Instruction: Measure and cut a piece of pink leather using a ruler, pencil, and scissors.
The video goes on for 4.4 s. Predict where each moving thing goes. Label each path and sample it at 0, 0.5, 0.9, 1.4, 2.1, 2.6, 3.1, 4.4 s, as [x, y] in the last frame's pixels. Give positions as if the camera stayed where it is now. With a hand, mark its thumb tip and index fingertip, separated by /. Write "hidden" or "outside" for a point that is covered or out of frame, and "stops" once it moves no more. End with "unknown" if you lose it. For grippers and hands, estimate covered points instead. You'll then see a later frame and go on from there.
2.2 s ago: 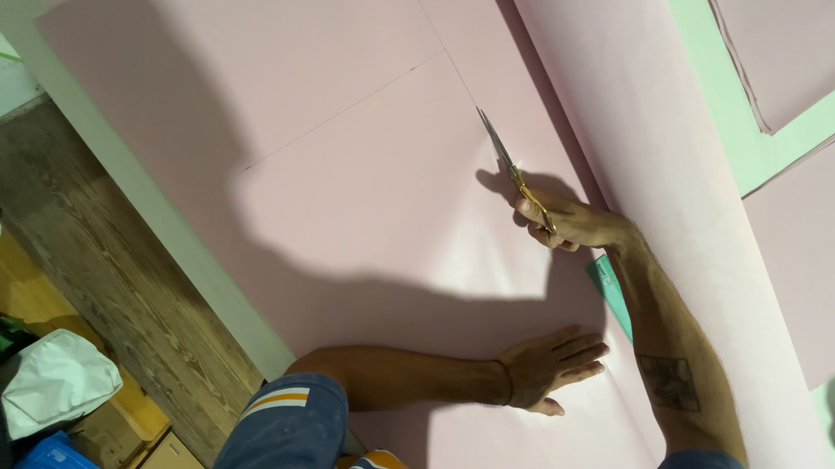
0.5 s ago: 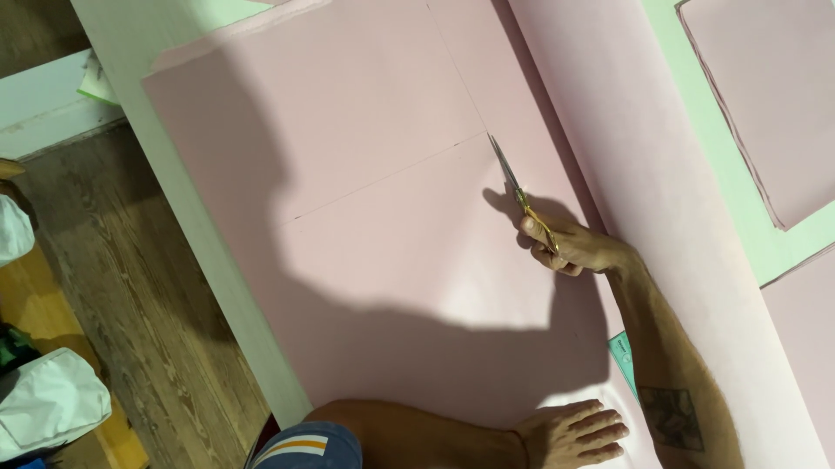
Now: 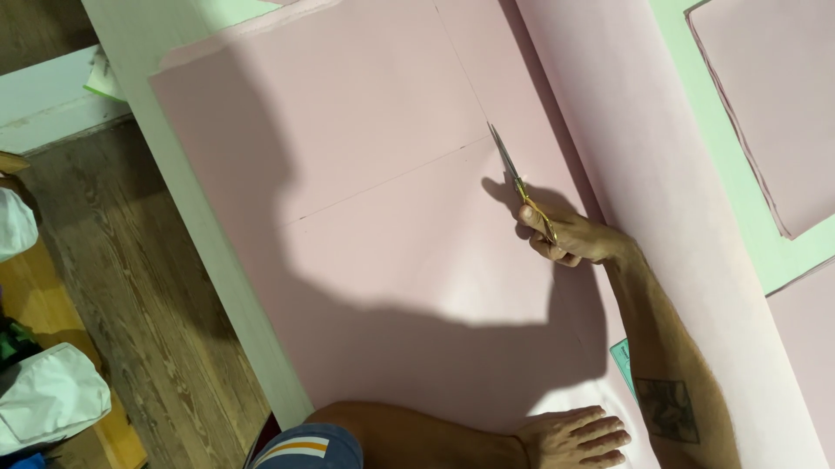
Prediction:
gold-handled scissors: [521, 188] [513, 164] [507, 151] [515, 169] [511, 171] [503, 138] [496, 118] [476, 74]
left hand: [599, 444]/[625, 436] [618, 461]/[635, 441] [579, 464]/[621, 453] [566, 428]/[621, 381] [553, 388]/[605, 349] [556, 388]/[609, 345] [557, 391]/[611, 345] [563, 398]/[616, 360]
right hand: [530, 208]/[489, 187] [525, 181]/[483, 168] [519, 171]/[514, 212] [531, 179]/[517, 224] [523, 188]/[504, 195] [518, 155]/[479, 145] [512, 130]/[472, 127] [485, 89]/[488, 140]

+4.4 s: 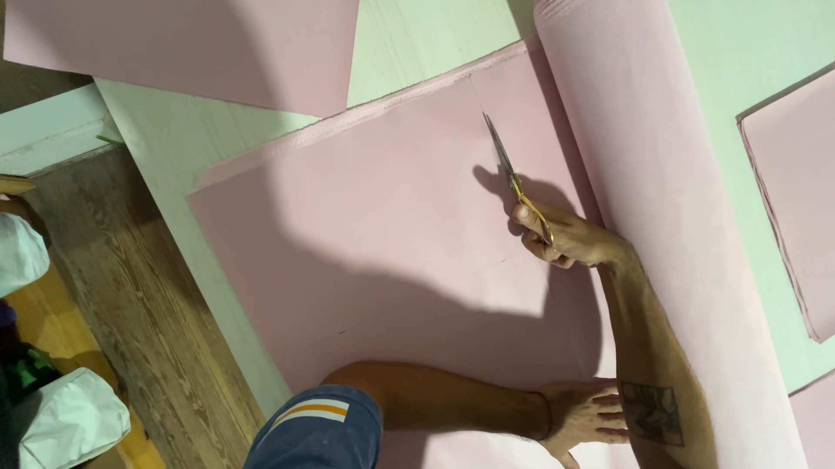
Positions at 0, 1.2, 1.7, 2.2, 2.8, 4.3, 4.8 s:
gold-handled scissors: [514, 181] [492, 115] [514, 89] outside outside [123, 251] [136, 237]
large pink leather sheet: [444, 349] [444, 349] [444, 349] [481, 444] [496, 387] stops
left hand: outside/[631, 439] [542, 405]/[630, 395] [559, 417]/[608, 428] outside/[633, 441] outside [191, 189]/[205, 180] [181, 185]/[184, 185]
right hand: [525, 207]/[521, 240] [502, 136]/[501, 177] [527, 111]/[492, 131] outside outside [104, 266]/[79, 269] [102, 248]/[82, 248]

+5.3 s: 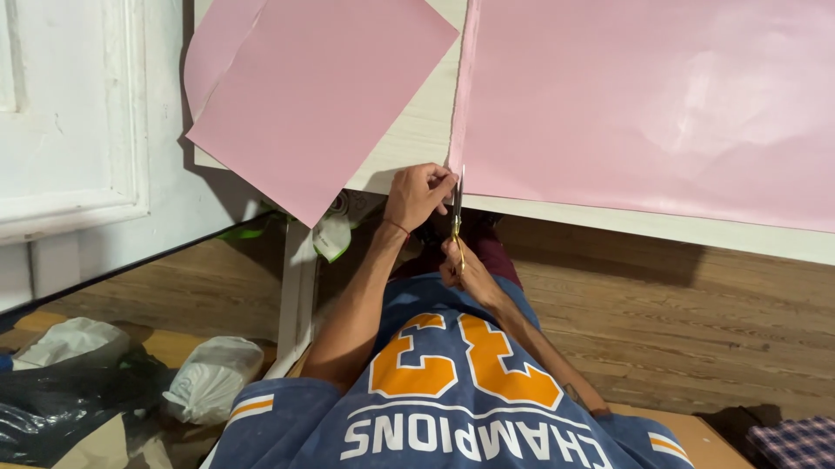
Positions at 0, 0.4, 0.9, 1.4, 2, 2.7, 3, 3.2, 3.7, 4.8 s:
gold-handled scissors: [457, 225] [457, 222] [456, 221] [457, 214] [461, 205] [463, 189] [464, 186] [466, 182] [470, 175] [469, 147]
left hand: [455, 182]/[453, 182] [456, 182]/[453, 183] [454, 183]/[450, 182] [452, 184]/[448, 184] [451, 190]/[445, 190] [452, 194]/[444, 193] [452, 196]/[443, 194] [449, 199]/[442, 193] [447, 204]/[440, 198] [438, 211]/[434, 203]
right hand: [454, 240]/[444, 258] [454, 240]/[443, 256] [451, 241]/[444, 259] [455, 231]/[447, 256] [460, 219]/[452, 243] [465, 202]/[451, 229] [458, 201]/[450, 225] [467, 189]/[453, 218] [466, 185]/[445, 205] [469, 153]/[454, 184]

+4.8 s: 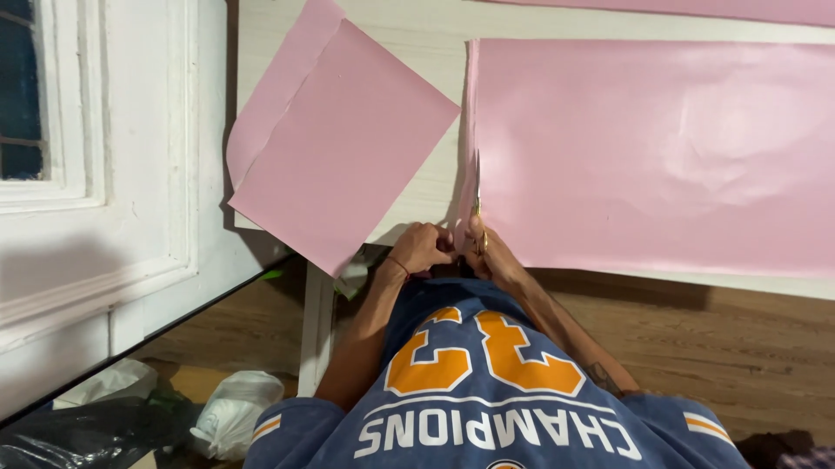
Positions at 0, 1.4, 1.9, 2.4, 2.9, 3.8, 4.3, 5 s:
gold-handled scissors: [476, 205] [479, 176] [477, 169] [479, 156] [479, 142] [482, 109] [483, 99] [483, 83]
right hand: [476, 212]/[465, 236] [481, 182]/[467, 212] [475, 177]/[473, 204] [472, 164]/[473, 190] [471, 151]/[473, 177] [477, 114]/[476, 148] [477, 104]/[478, 140] [471, 89]/[477, 121]

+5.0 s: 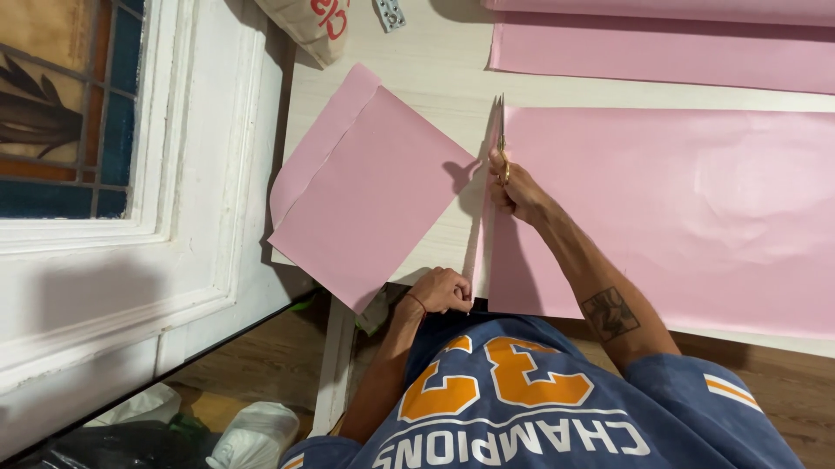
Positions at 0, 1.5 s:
gold-handled scissors: [502, 142] [679, 316]
thin pink leather strip: [483, 211] [477, 264]
left hand: [472, 309]/[463, 304] [475, 278]/[473, 279]
right hand: [491, 148]/[496, 175] [704, 344]/[654, 335]

